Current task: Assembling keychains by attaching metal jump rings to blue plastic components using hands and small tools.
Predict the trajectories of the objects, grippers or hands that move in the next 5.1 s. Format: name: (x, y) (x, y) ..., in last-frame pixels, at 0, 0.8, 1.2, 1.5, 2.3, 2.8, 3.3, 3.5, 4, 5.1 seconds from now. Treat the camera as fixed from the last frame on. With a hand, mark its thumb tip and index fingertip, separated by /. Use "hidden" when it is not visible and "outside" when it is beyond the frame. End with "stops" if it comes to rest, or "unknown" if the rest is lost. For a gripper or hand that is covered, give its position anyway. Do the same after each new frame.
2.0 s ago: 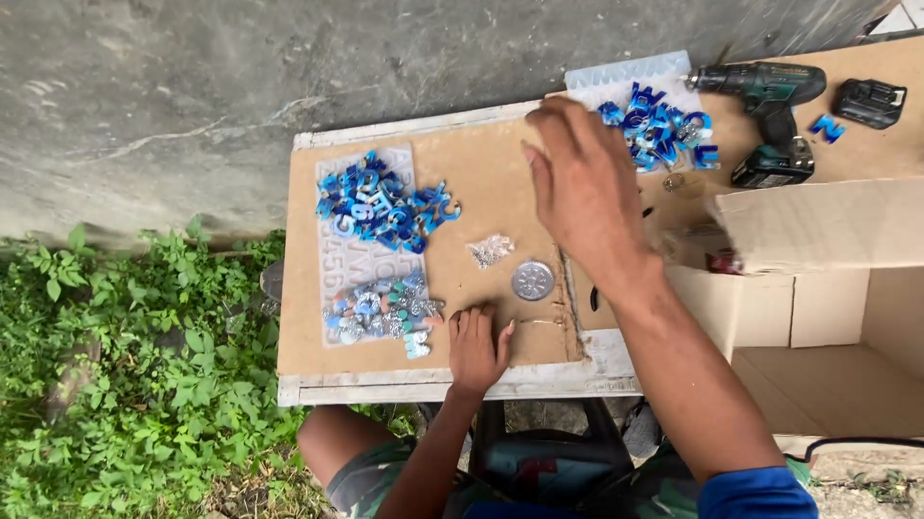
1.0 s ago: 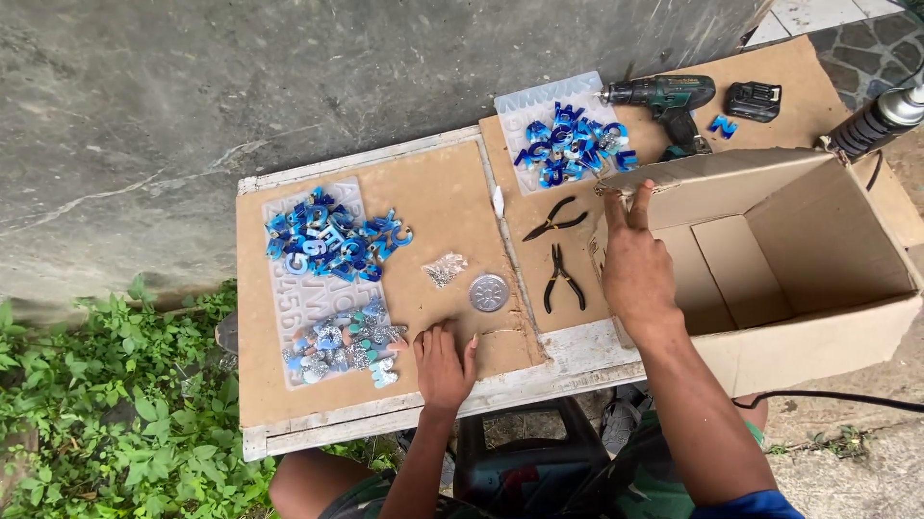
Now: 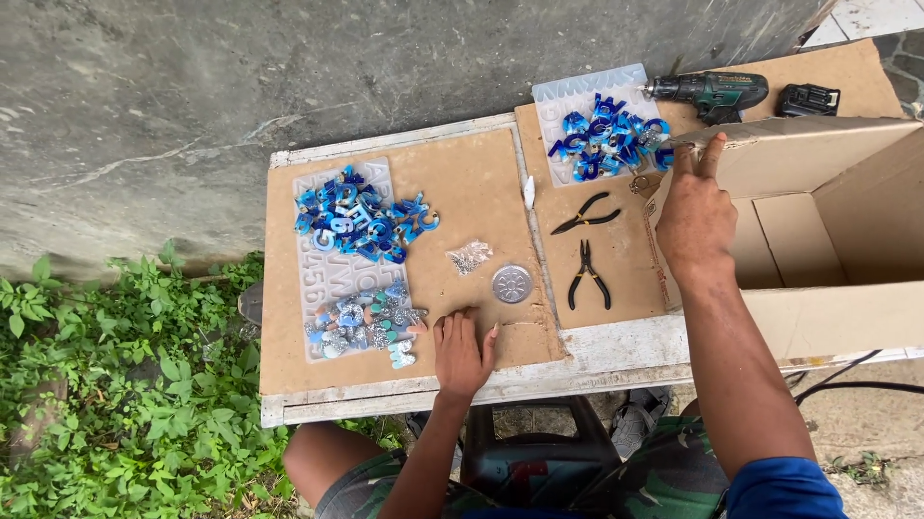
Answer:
open cardboard box: (801, 238) (705, 252) stops
blue glitter resin letter: hidden hidden hidden hidden (435, 278) (473, 326) (469, 330) stops
left hand: (495, 330)/(476, 316) (485, 325)/(479, 320) (475, 326)/(470, 319) (480, 327)/(473, 324) (467, 326)/(465, 321) (452, 330)/(447, 308) (446, 331)/(436, 310) (445, 329)/(438, 310) (462, 321)/(457, 307) (490, 304)/(493, 316)
right hand: (685, 209)/(677, 153) (546, 313)/(550, 311) (531, 306)/(538, 297) (413, 297)/(400, 282) (447, 285)/(431, 264) (471, 319)/(466, 321) (449, 307)/(454, 306) (449, 294)/(450, 292) (502, 294)/(494, 288) (502, 308)/(495, 311)

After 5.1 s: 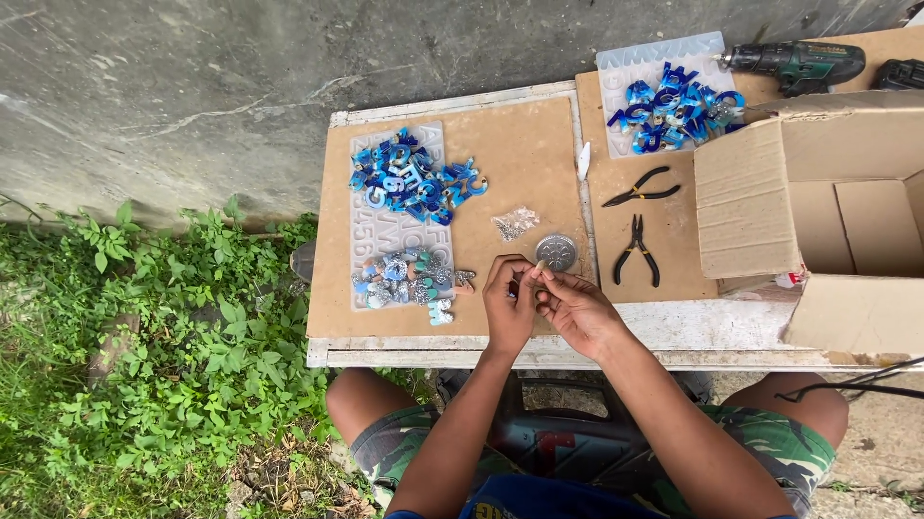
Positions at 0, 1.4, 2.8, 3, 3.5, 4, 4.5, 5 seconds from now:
left hand: (533, 262)/(535, 274) (530, 264)/(531, 281) (551, 279)/(542, 226) stops
right hand: (544, 271)/(536, 274) (543, 268)/(541, 274) (564, 264)/(564, 263) stops

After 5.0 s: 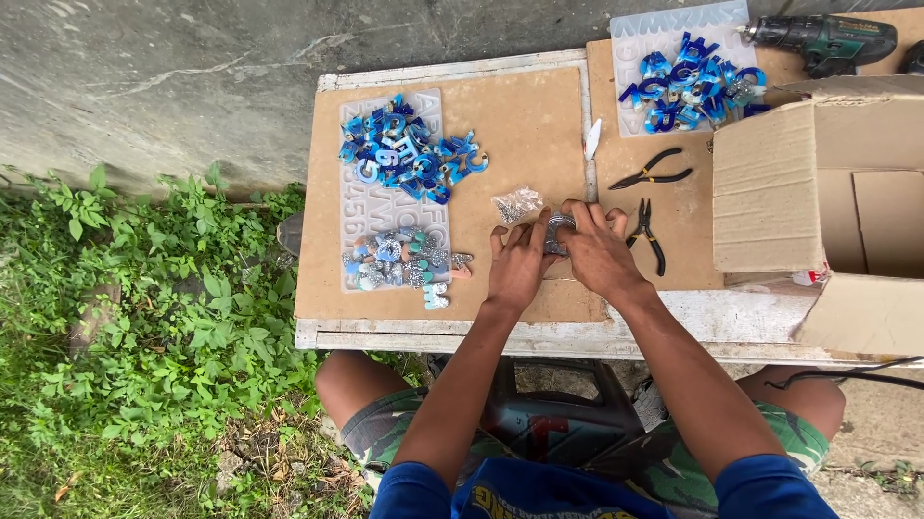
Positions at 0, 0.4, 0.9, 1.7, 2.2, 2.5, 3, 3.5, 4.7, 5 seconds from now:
blue glitter resin letter: hidden (515, 274) (509, 270) (533, 268) (549, 280) stops
left hand: (555, 262)/(546, 209) (512, 239)/(513, 229) (522, 280)/(513, 261) (516, 242)/(540, 253) (531, 257)/(553, 270) (531, 254)/(553, 269) (529, 255)/(553, 269) (531, 262)/(543, 272) (536, 278)/(541, 276) (542, 282)/(545, 277)
right hand: (568, 248)/(564, 248) (568, 247)/(567, 246) (568, 247)/(568, 243) (567, 270)/(562, 283) (567, 280)/(553, 298) (566, 281)/(553, 301) (567, 279)/(553, 298) (568, 275)/(563, 287) (557, 269)/(552, 284) (556, 268)/(549, 283)

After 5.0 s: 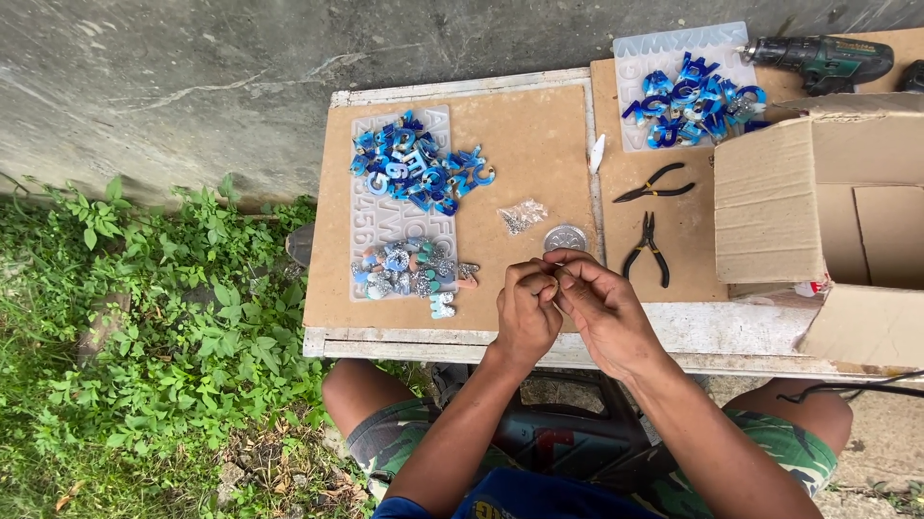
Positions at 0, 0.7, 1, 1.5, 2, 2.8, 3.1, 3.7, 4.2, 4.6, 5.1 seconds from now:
blue glitter resin letter: (552, 282) (547, 280) (545, 280) (536, 267) (543, 270) (534, 260) stops
black-handled pliers: (647, 247) (647, 247) (647, 247) (647, 247) (647, 247) (647, 247) (647, 243) (659, 245) (651, 240) (578, 284) (570, 288)
left hand: (548, 290)/(550, 286) (556, 291)/(552, 285) (533, 286)/(537, 280) (517, 248)/(535, 258) (527, 251)/(544, 263) (512, 245)/(533, 254) (552, 263)/(544, 244) (516, 247)/(554, 268) (531, 241)/(541, 289) (527, 240)/(529, 282) (531, 242)/(532, 284)
right hand: (561, 277)/(554, 292) (559, 277)/(552, 287) (550, 267)/(540, 277) (562, 270)/(556, 260) (557, 267)/(550, 277) (591, 249)/(575, 255) (623, 269)/(666, 259) (656, 249)/(659, 272) (665, 244)/(643, 276) (572, 291)/(556, 310) (564, 293)/(552, 311)

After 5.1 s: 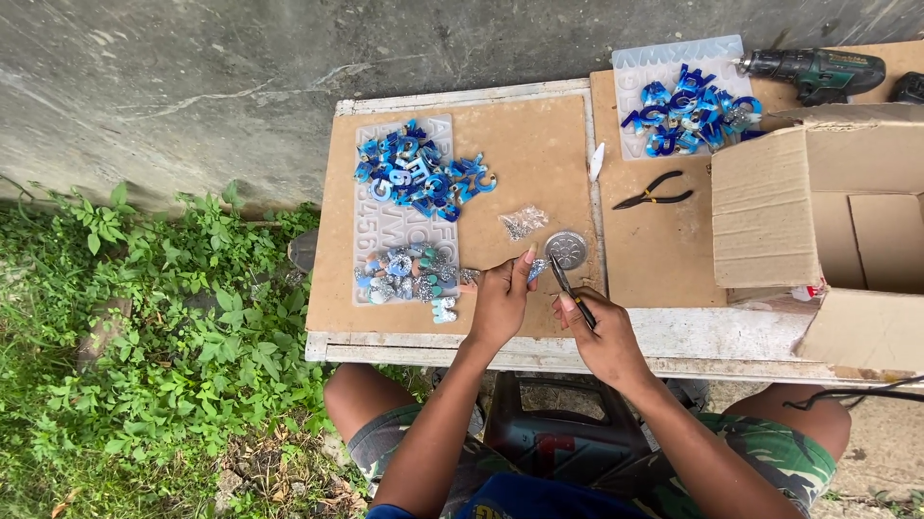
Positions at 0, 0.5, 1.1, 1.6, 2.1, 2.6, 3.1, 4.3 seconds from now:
black-handled pliers: (570, 291) (574, 291) (577, 287) (578, 287) (580, 282) stops
left hand: (532, 247)/(533, 288) (536, 251)/(537, 291) (540, 258)/(546, 260) (546, 265)/(561, 253) (520, 239)/(542, 259) (546, 262)/(551, 228) (534, 238)/(538, 238) (525, 233)/(544, 280)
right hand: (565, 297)/(553, 314) (569, 295)/(569, 323) (573, 294)/(577, 324) (574, 292)/(576, 321) (576, 286)/(576, 308) stops

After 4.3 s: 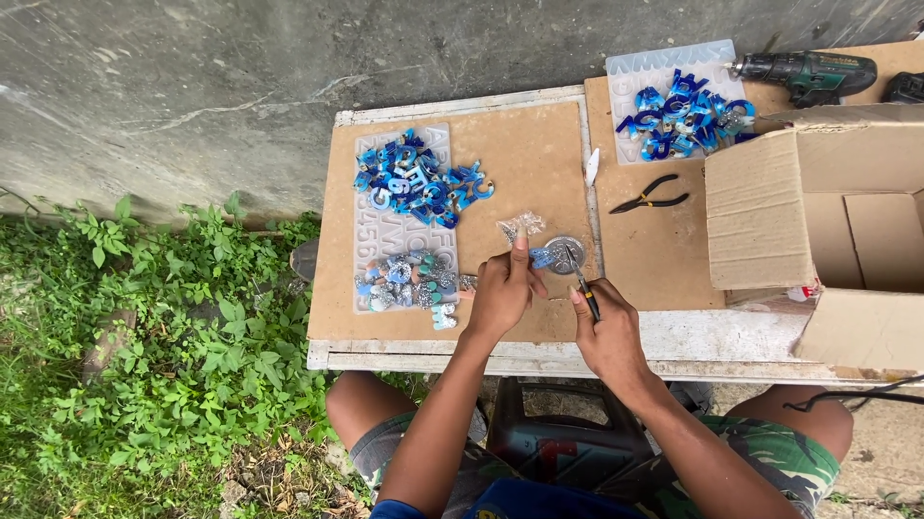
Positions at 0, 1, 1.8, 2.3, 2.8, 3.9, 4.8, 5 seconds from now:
left hand: (521, 239)/(541, 285) (543, 245)/(544, 250) (550, 257)/(541, 251) (532, 232)/(543, 281) (557, 256)/(541, 242) (541, 241)/(530, 238) (534, 232)/(535, 258) (534, 236)/(540, 257)

